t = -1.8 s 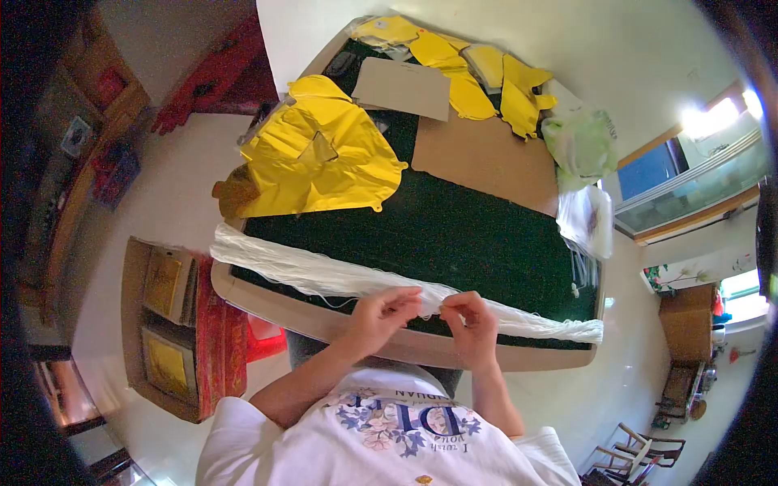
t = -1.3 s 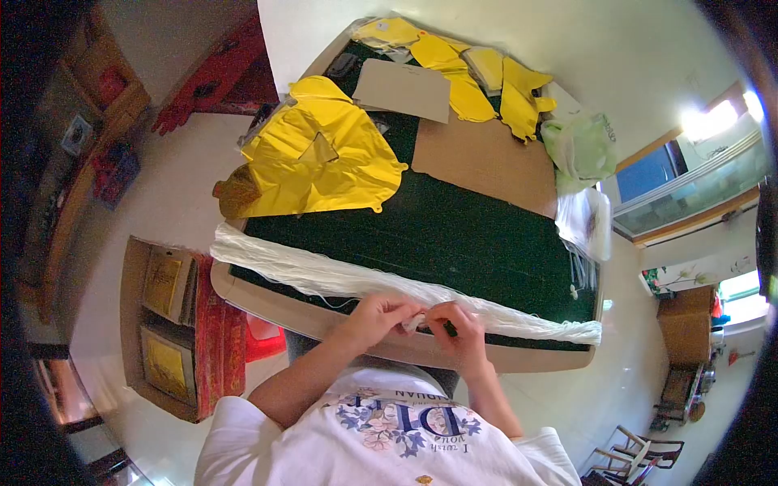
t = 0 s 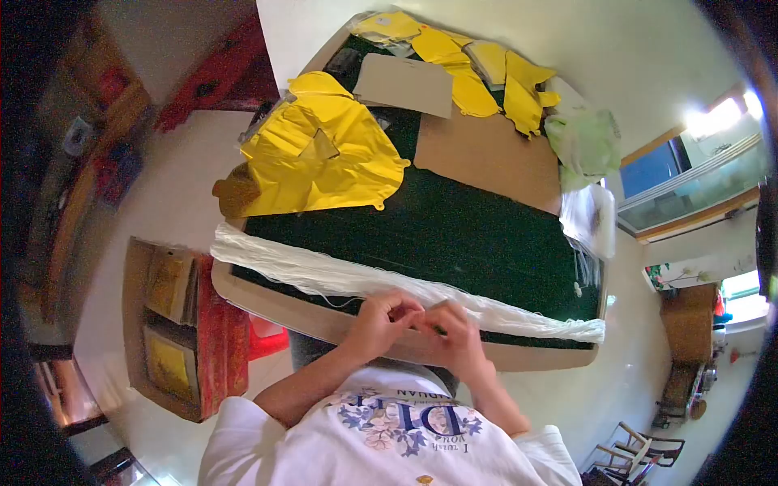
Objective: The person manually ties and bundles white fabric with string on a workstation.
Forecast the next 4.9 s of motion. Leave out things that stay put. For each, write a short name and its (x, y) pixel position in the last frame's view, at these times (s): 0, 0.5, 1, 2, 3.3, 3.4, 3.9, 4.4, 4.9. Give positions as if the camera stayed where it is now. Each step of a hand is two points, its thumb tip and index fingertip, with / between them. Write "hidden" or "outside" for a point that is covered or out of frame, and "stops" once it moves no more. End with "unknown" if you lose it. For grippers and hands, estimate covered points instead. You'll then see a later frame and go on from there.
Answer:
white string coil: (419, 317) (421, 313) (422, 312) (566, 286) stops
white string coil: hidden hidden hidden hidden (409, 308) (417, 315) (427, 327) (417, 327) (419, 327)
left hand: (419, 316)/(420, 310) (418, 317)/(418, 313) (417, 316)/(413, 316) (412, 313)/(418, 307) (341, 280)/(343, 272) (363, 293)/(363, 277) (422, 333)/(428, 328) (412, 326)/(423, 331) (412, 333)/(416, 333)
right hand: (424, 328)/(424, 321) (428, 323)/(427, 315) (431, 319)/(431, 313) (572, 286)/(574, 286) (439, 322)/(433, 321) (443, 327)/(436, 325) (434, 337)/(435, 329) (423, 341)/(420, 334) (421, 349)/(423, 338)

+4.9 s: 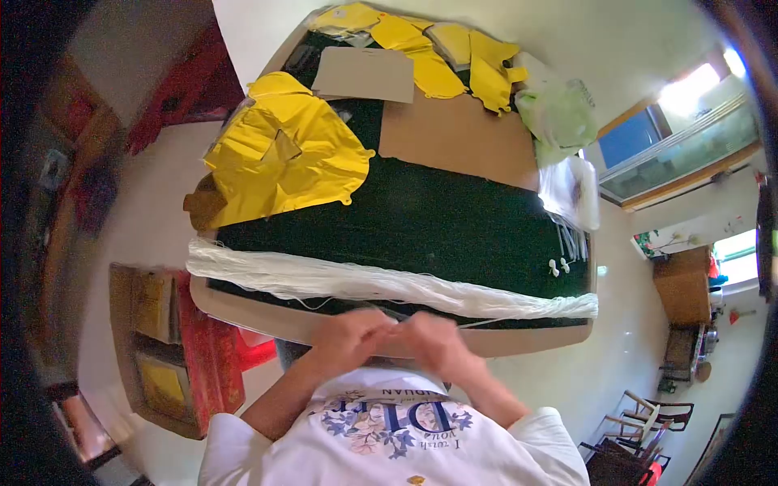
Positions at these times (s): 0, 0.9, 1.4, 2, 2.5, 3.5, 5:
white string coil: (396, 322) (397, 330) (389, 317) (406, 337) (397, 314) (390, 322) (403, 331)
left hand: (389, 330)/(394, 329) (388, 336)/(391, 334) (388, 337)/(394, 332) (392, 336)/(398, 332) (390, 320)/(392, 311) (393, 328)/(392, 321) (396, 330)/(395, 324)
right hand: (402, 345)/(402, 333) (401, 336)/(401, 322) (395, 351)/(397, 330) (407, 333)/(406, 322) (412, 322)/(406, 317) (407, 331)/(400, 319) (410, 312)/(410, 303)

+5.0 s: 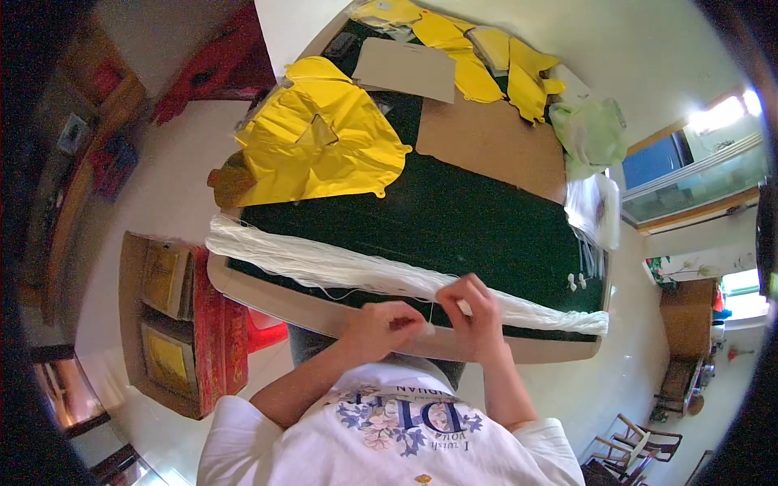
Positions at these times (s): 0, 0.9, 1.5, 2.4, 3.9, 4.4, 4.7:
white string coil: (428, 329) (435, 325) (424, 307) (583, 284) hidden hidden hidden
left hand: (421, 328)/(419, 322) (421, 321)/(419, 316) (415, 315)/(418, 308) (409, 312)/(414, 306) (422, 298)/(422, 291) (439, 288)/(437, 279) (502, 355)/(504, 353)
right hand: (437, 311)/(439, 302) (436, 313)/(434, 307) (433, 316)/(434, 311) (590, 287)/(593, 283) (462, 276)/(466, 271) (459, 283)/(464, 274) (399, 319)/(401, 289)

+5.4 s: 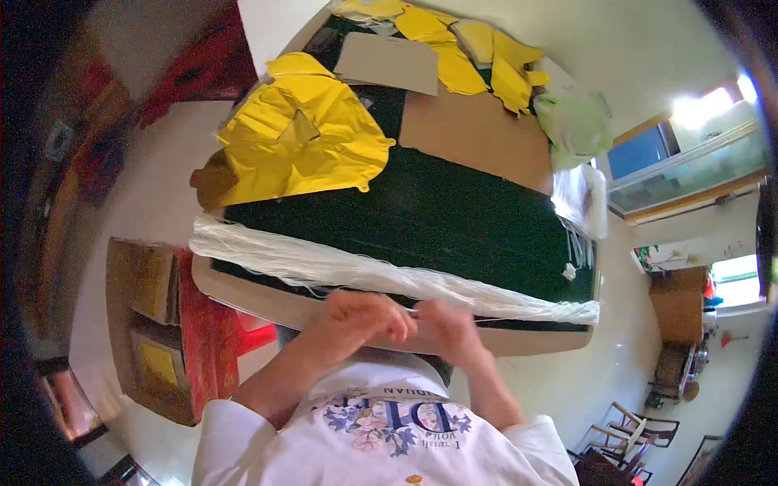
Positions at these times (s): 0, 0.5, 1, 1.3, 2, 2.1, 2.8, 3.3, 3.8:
white string coil: (411, 312) (411, 318) (415, 326) (422, 318) (421, 326) (414, 310) (410, 309) (414, 301) (420, 292)
left hand: (397, 322)/(406, 327) (404, 327)/(406, 323) (405, 334)/(410, 332) (411, 327)/(412, 328) (407, 336)/(413, 331) (405, 322)/(410, 316) (405, 330)/(408, 325) (409, 319)/(413, 310) (412, 314)/(416, 304)
right hand: (419, 327)/(415, 320) (423, 325)/(418, 315) (417, 326)/(415, 315) (428, 306)/(425, 299) (421, 325)/(416, 315) (405, 337)/(399, 327) (427, 322)/(425, 316) (422, 320)/(420, 312) (422, 319)/(418, 314)

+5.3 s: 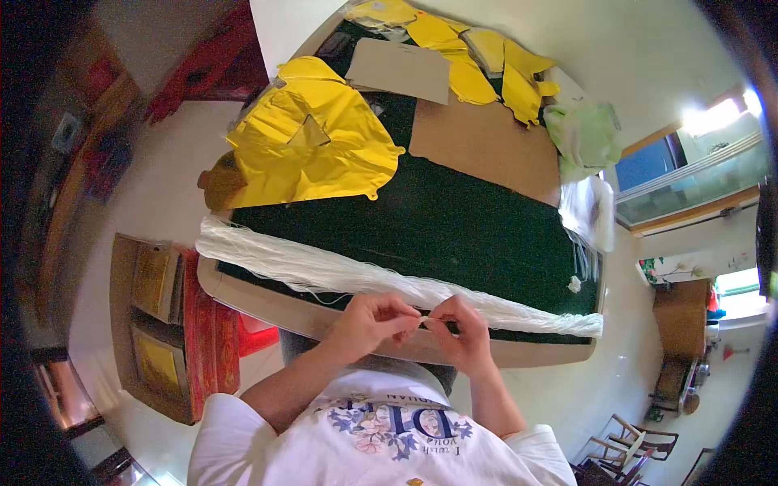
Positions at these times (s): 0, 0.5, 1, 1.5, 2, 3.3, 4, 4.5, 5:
white string coil: (423, 321) (422, 332) (428, 333) (427, 335) (424, 338) (432, 315) (576, 282) hidden hidden
left hand: (413, 324)/(416, 316) (409, 330)/(409, 323) (417, 337)/(419, 334) (413, 333)/(407, 325) (413, 332)/(414, 325) (424, 323)/(427, 315) (403, 314)/(408, 309) (430, 335)/(431, 319) (332, 300)/(343, 306)
right hand: (431, 324)/(434, 320) (433, 312)/(429, 305) (422, 317)/(423, 308) (419, 316)/(420, 308) (415, 311)/(416, 304) (451, 316)/(454, 309) (562, 292)/(566, 287) (437, 329)/(441, 319) (422, 335)/(414, 329)

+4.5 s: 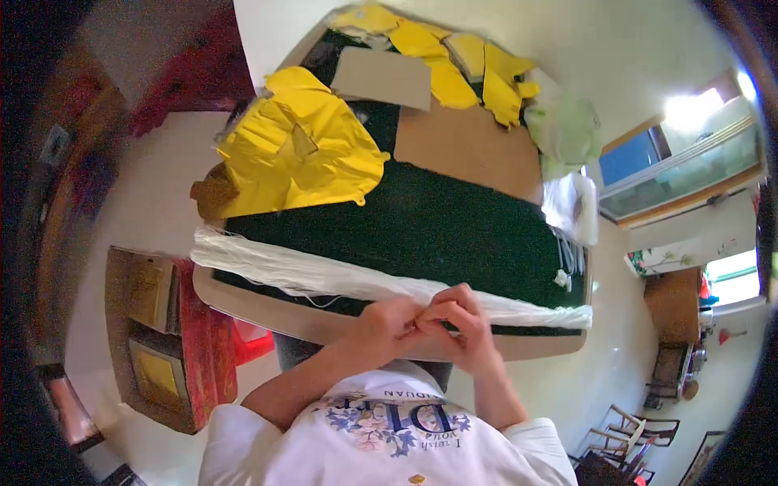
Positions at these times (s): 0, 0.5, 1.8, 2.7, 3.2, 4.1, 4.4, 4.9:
white string coil: hidden (369, 315) (396, 332) (357, 359) (380, 355) (406, 348) (390, 324) (401, 333)
left hand: (422, 330)/(422, 315) (327, 301)/(338, 307) (388, 329)/(395, 349) (325, 376)/(332, 370) (371, 356)/(379, 350) (392, 352)/(399, 353) (389, 349)/(396, 348) (393, 350)/(396, 346)
right hand: (428, 323)/(431, 314) (415, 330)/(406, 326) (396, 351)/(390, 342) (375, 372)/(370, 370) (393, 364)/(386, 358) (399, 347)/(393, 342) (396, 358)/(389, 353) (402, 354)/(397, 355)

